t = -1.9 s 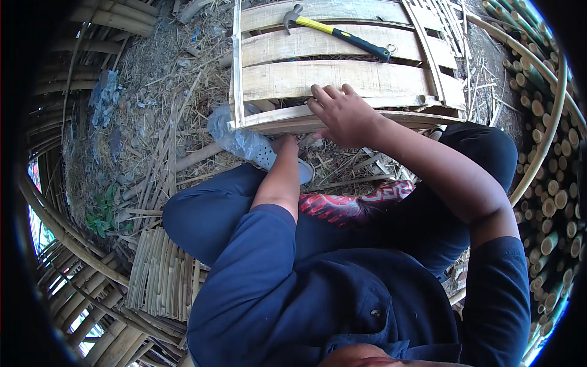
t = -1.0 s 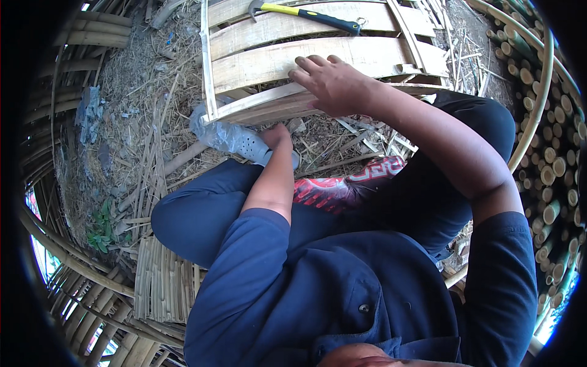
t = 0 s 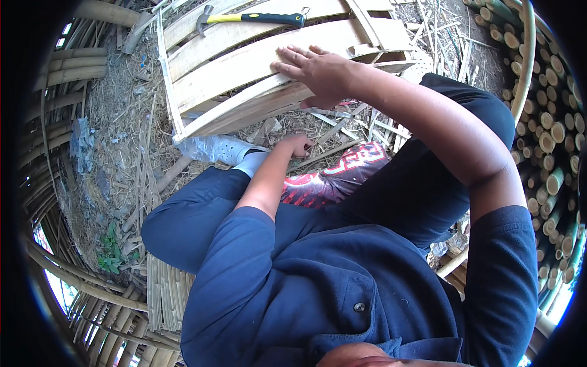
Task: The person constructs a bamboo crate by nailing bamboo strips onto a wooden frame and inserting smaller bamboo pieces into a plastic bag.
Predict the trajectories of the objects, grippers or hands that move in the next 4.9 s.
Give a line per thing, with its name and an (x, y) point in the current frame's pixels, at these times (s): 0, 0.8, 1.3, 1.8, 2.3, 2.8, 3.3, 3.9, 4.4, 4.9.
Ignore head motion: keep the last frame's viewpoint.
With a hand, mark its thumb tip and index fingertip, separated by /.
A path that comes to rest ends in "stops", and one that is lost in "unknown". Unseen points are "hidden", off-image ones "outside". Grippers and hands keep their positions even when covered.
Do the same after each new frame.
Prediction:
clear plastic bag: (204, 147) (204, 147) (204, 147) (204, 147) (181, 147) (177, 127) (117, 143) (40, 184) hidden (212, 24)
left hand: (305, 152)/(314, 143) (277, 136)/(282, 129) (194, 155)/(198, 153) (204, 129)/(195, 128) (216, 135)/(211, 130) (181, 125)/(182, 118) (112, 153)/(113, 135) (40, 210)/(36, 159) (76, 130)/(127, 48) (137, 59)/(154, 55)
right hand: (307, 103)/(273, 62) (298, 101)/(275, 62) (289, 107)/(266, 65) (296, 111)/(274, 63) (294, 114)/(272, 64) (298, 112)/(279, 61) (294, 106)/(275, 61) (255, 49)/(257, 31) outside/(230, 20) (278, 6)/(268, 8)

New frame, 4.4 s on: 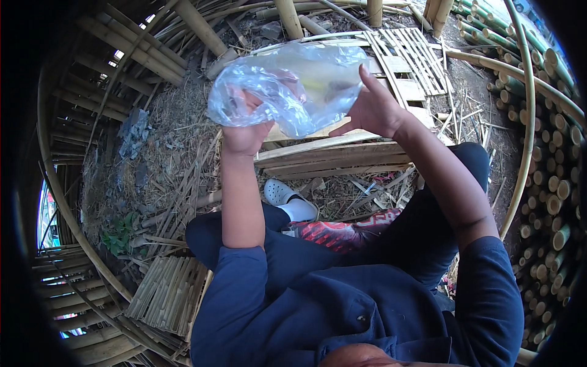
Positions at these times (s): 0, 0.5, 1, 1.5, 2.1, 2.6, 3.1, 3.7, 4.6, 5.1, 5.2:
clear plastic bag: (292, 88) (324, 87) (327, 103) (322, 112) (330, 98) (330, 103) (332, 100) (331, 106) stops
left hand: (227, 95)/(273, 73) (252, 84)/(256, 89) (294, 119)/(300, 108) (297, 97)/(298, 76) (316, 116)/(313, 97) (323, 107)/(322, 97) (316, 102)/(320, 97) (333, 107)/(327, 93) stops
right hand: (348, 74)/(325, 88) (352, 87)/(344, 87) (348, 85)/(333, 86) (332, 126)/(327, 129) (340, 102)/(331, 101) (339, 93)/(334, 97) (353, 86)/(349, 92) (344, 111)/(353, 111) (343, 114)/(343, 110) (348, 108)/(350, 107) (349, 108)/(350, 107)

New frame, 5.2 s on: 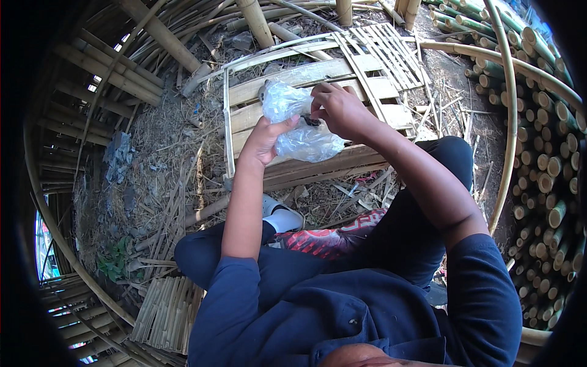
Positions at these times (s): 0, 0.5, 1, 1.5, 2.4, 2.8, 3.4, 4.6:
clear plastic bag: (297, 121) (270, 102) (178, 155) (236, 181) (231, 190) stops
yellow and black claw hammer: (295, 98) (295, 98) (295, 98) (295, 98) (295, 98) (295, 98) (293, 98) (306, 71)
small metal nail: hidden (316, 81) (296, 123) (296, 130) (291, 130) (297, 119) (290, 116) (265, 90)
left hand: (298, 117)/(296, 106) (255, 105)/(255, 95) (174, 164)/(174, 163) (239, 183)/(237, 183) (194, 105)/(189, 96) (296, 128)/(294, 120) (289, 118)/(288, 117) (266, 90)/(264, 89)
right hand: (319, 115)/(319, 114) (317, 89)/(322, 85) (300, 130)/(298, 122) (304, 135)/(302, 129) (294, 133)/(294, 133) (300, 121)/(304, 113) (314, 109)/(315, 100) (324, 79)/(326, 79)

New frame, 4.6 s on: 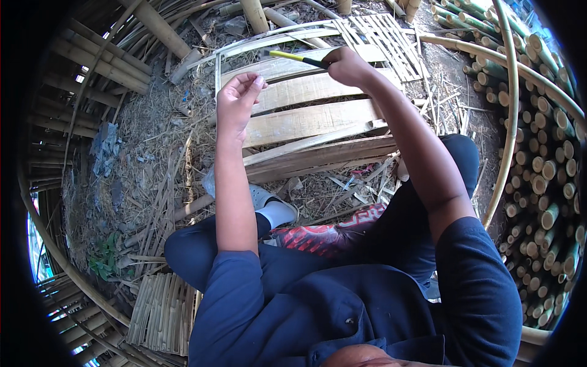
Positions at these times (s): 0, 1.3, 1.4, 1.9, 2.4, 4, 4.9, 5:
yellow and black claw hammer: (305, 60) (451, 77) (448, 82) (430, 72) (420, 111) (455, 109) (416, 138) (415, 137)
small metal nail: (260, 79) (377, 115) (377, 116) (377, 114) hidden hidden hidden hidden
left hand: (262, 79)/(259, 78) (376, 117)/(376, 114) (376, 118)/(376, 115) (376, 118)/(377, 113) (378, 123)/(379, 116) (381, 118)/(376, 115) (378, 121)/(372, 119) (379, 121)/(372, 119)
right hand: (325, 68)/(326, 68) (457, 100)/(456, 101) (452, 101)/(453, 106) (434, 90)/(439, 101) (425, 113)/(433, 124) (449, 129)/(453, 153) (418, 152)/(423, 163) (418, 153)/(424, 164)

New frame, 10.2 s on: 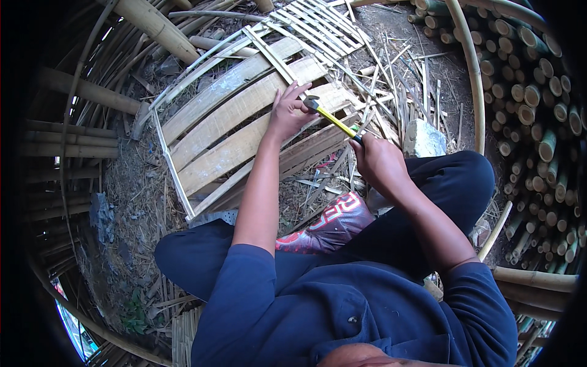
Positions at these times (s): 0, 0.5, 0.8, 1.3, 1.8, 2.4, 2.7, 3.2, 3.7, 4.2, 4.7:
yellow and black claw hammer: (343, 127) (343, 117) (343, 121) (342, 120) (342, 125) (343, 126) (343, 127) (341, 119) (346, 96) (334, 92) (323, 92)
left hand: (318, 115)/(307, 117) (317, 115)/(306, 117) (317, 115)/(306, 117) (315, 115)/(307, 118) (318, 115)/(308, 116) (317, 114)/(307, 117) (317, 115)/(307, 117) (315, 115)/(308, 117) (314, 115)/(307, 114) (296, 92)/(305, 95) (225, 110)/(209, 98)
right hand: (354, 143)/(366, 148) (354, 138)/(366, 143) (355, 140)/(367, 146) (354, 141)/(367, 146) (355, 143)/(367, 150) (353, 142)/(365, 147) (354, 143)/(365, 149) (355, 139)/(365, 147) (352, 112)/(361, 126) (326, 112)/(339, 119) (314, 112)/(326, 118)

